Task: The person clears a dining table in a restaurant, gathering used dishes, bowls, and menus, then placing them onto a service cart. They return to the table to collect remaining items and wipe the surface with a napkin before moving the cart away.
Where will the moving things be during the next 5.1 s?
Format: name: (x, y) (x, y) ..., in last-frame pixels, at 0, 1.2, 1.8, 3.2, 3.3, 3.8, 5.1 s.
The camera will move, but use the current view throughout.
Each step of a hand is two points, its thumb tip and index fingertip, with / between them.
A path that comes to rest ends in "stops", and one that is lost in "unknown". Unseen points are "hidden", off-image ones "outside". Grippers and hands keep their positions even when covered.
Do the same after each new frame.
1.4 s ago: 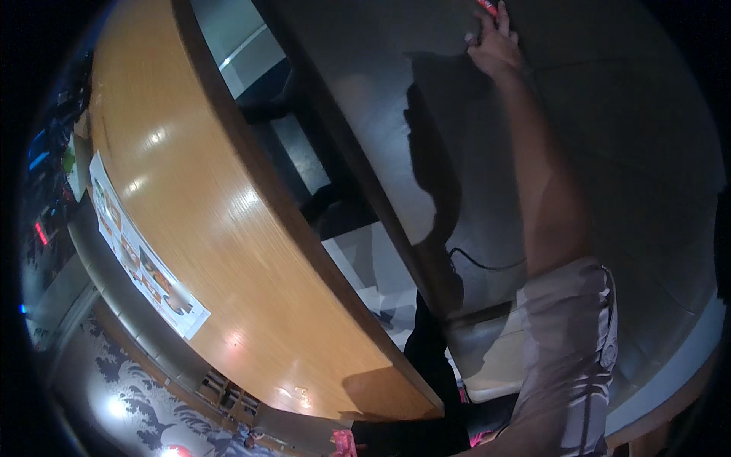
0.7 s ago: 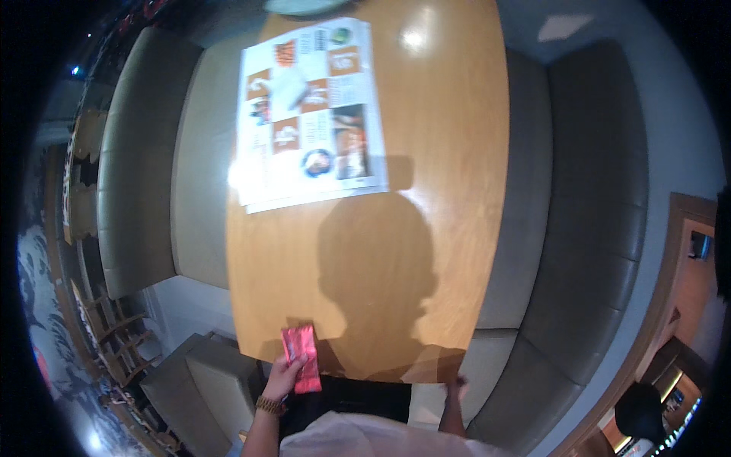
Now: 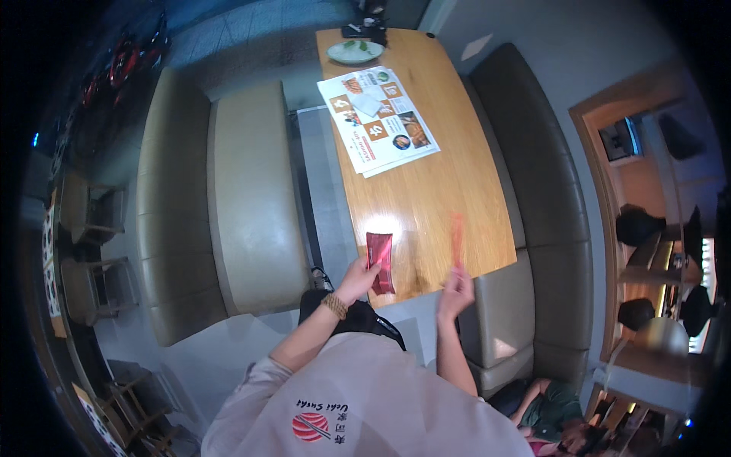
red paper chopstick sleeve: (457, 242) (389, 123) (381, 120) hidden hidden hidden hidden
red foil wrapper: (380, 262) (390, 137) (379, 130) (379, 145) (378, 144) (374, 146) hidden
stack of printed paper placemats: (378, 119) (383, 126) (385, 130) (376, 148) (376, 147) (386, 148) (394, 177)
left hand: (380, 263)/(383, 261) (338, 108)/(336, 92) (351, 104)/(354, 100) (369, 123)/(368, 118) (367, 124)/(366, 118) (394, 132)/(394, 131) (400, 168)/(415, 163)
right hand: (458, 275)/(463, 268) (385, 132)/(393, 141) (381, 131)/(391, 137) (375, 138)/(384, 138) (375, 138)/(384, 138) (399, 138)/(379, 138) (396, 187)/(388, 189)

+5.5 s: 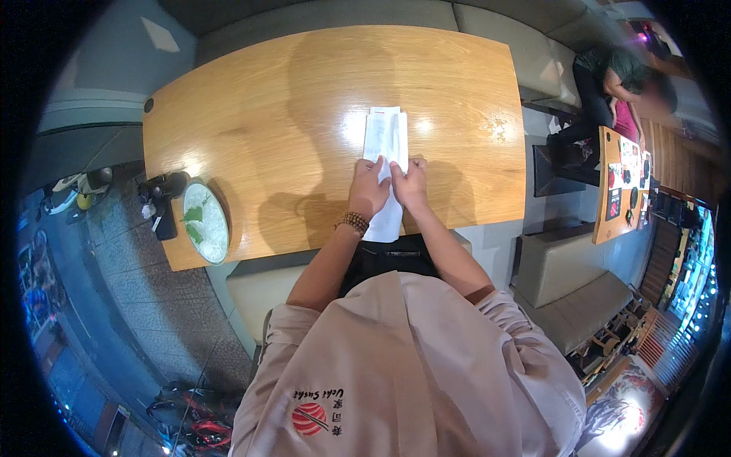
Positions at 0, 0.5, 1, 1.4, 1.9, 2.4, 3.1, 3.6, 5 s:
stack of printed paper placemats: (385, 171) (389, 174) (364, 173) (355, 160) (350, 163) (404, 158) (292, 208) (226, 171) (276, 175)
oval plate with ice and green leaves: (206, 222) (206, 222) (206, 222) (206, 222) (206, 222) (206, 222) (206, 222) (228, 217) (241, 220)
left hand: (386, 181)/(374, 156) (383, 166)/(370, 154) (349, 164)/(346, 140) (346, 189)/(345, 165) (349, 194)/(342, 177) (402, 182)/(404, 163) (279, 224)/(277, 202) (226, 256)/(233, 248) (203, 244)/(219, 225)
right hand: (391, 165)/(402, 155) (393, 165)/(407, 152) (398, 185)/(385, 164) (368, 188)/(368, 167) (359, 190)/(368, 148) (410, 178)/(413, 158) (302, 216)/(283, 191) (219, 183)/(230, 163) (270, 185)/(279, 170)

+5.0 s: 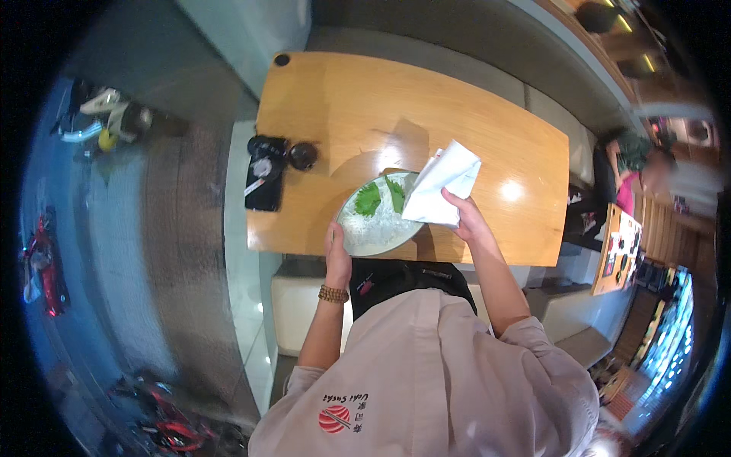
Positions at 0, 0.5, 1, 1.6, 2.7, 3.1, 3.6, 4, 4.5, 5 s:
stack of printed paper placemats: (442, 185) (542, 223) (554, 236) (543, 290) (485, 321) (513, 407) (551, 417) (572, 414) (598, 399) (605, 388)
oval plate with ice and green leaves: (380, 213) (492, 224) (519, 228) (534, 228) (527, 292) (530, 373) (573, 388) (586, 392) (606, 383) (616, 373)
left hand: (332, 222)/(345, 210) (455, 215)/(461, 210) (495, 214)/(500, 213) (539, 184)/(532, 203) (553, 286)/(530, 294) (557, 359)/(541, 360) (591, 369)/(582, 369) (599, 377)/(591, 378) (616, 371)/(610, 372) (624, 361)/(619, 364)
right hand: (443, 191)/(436, 182) (543, 230)/(535, 210) (554, 246)/(550, 228) (542, 288)/(546, 284) (496, 314)/(473, 329) (520, 401)/(507, 412) (553, 417)/(549, 416) (575, 414)/(569, 414) (599, 401)/(595, 399) (607, 388)/(603, 388)

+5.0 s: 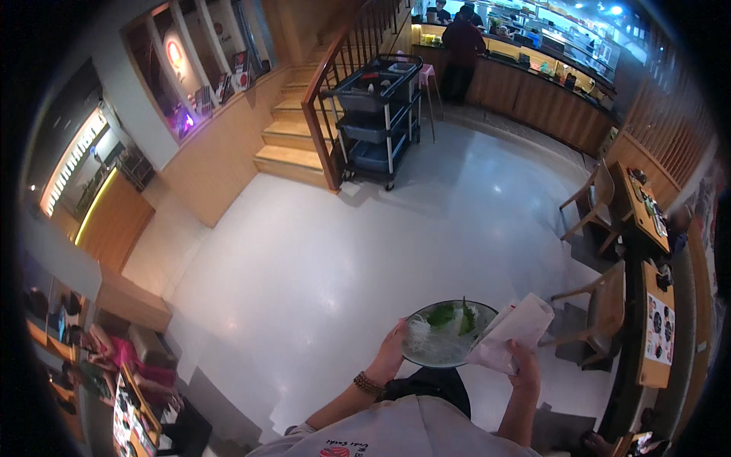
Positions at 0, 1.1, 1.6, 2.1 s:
stack of printed paper placemats: (512, 334) (483, 125) (432, 76) (402, 66)
oval plate with ice and green leaves: (450, 332) (400, 100) (370, 104) (370, 110)
left hand: (401, 320)/(421, 321) (377, 102)/(384, 106) (362, 105)/(364, 109) (370, 108)/(369, 115)
right hand: (510, 342)/(513, 331) (480, 120)/(487, 126) (435, 78)/(435, 78) (409, 66)/(406, 61)

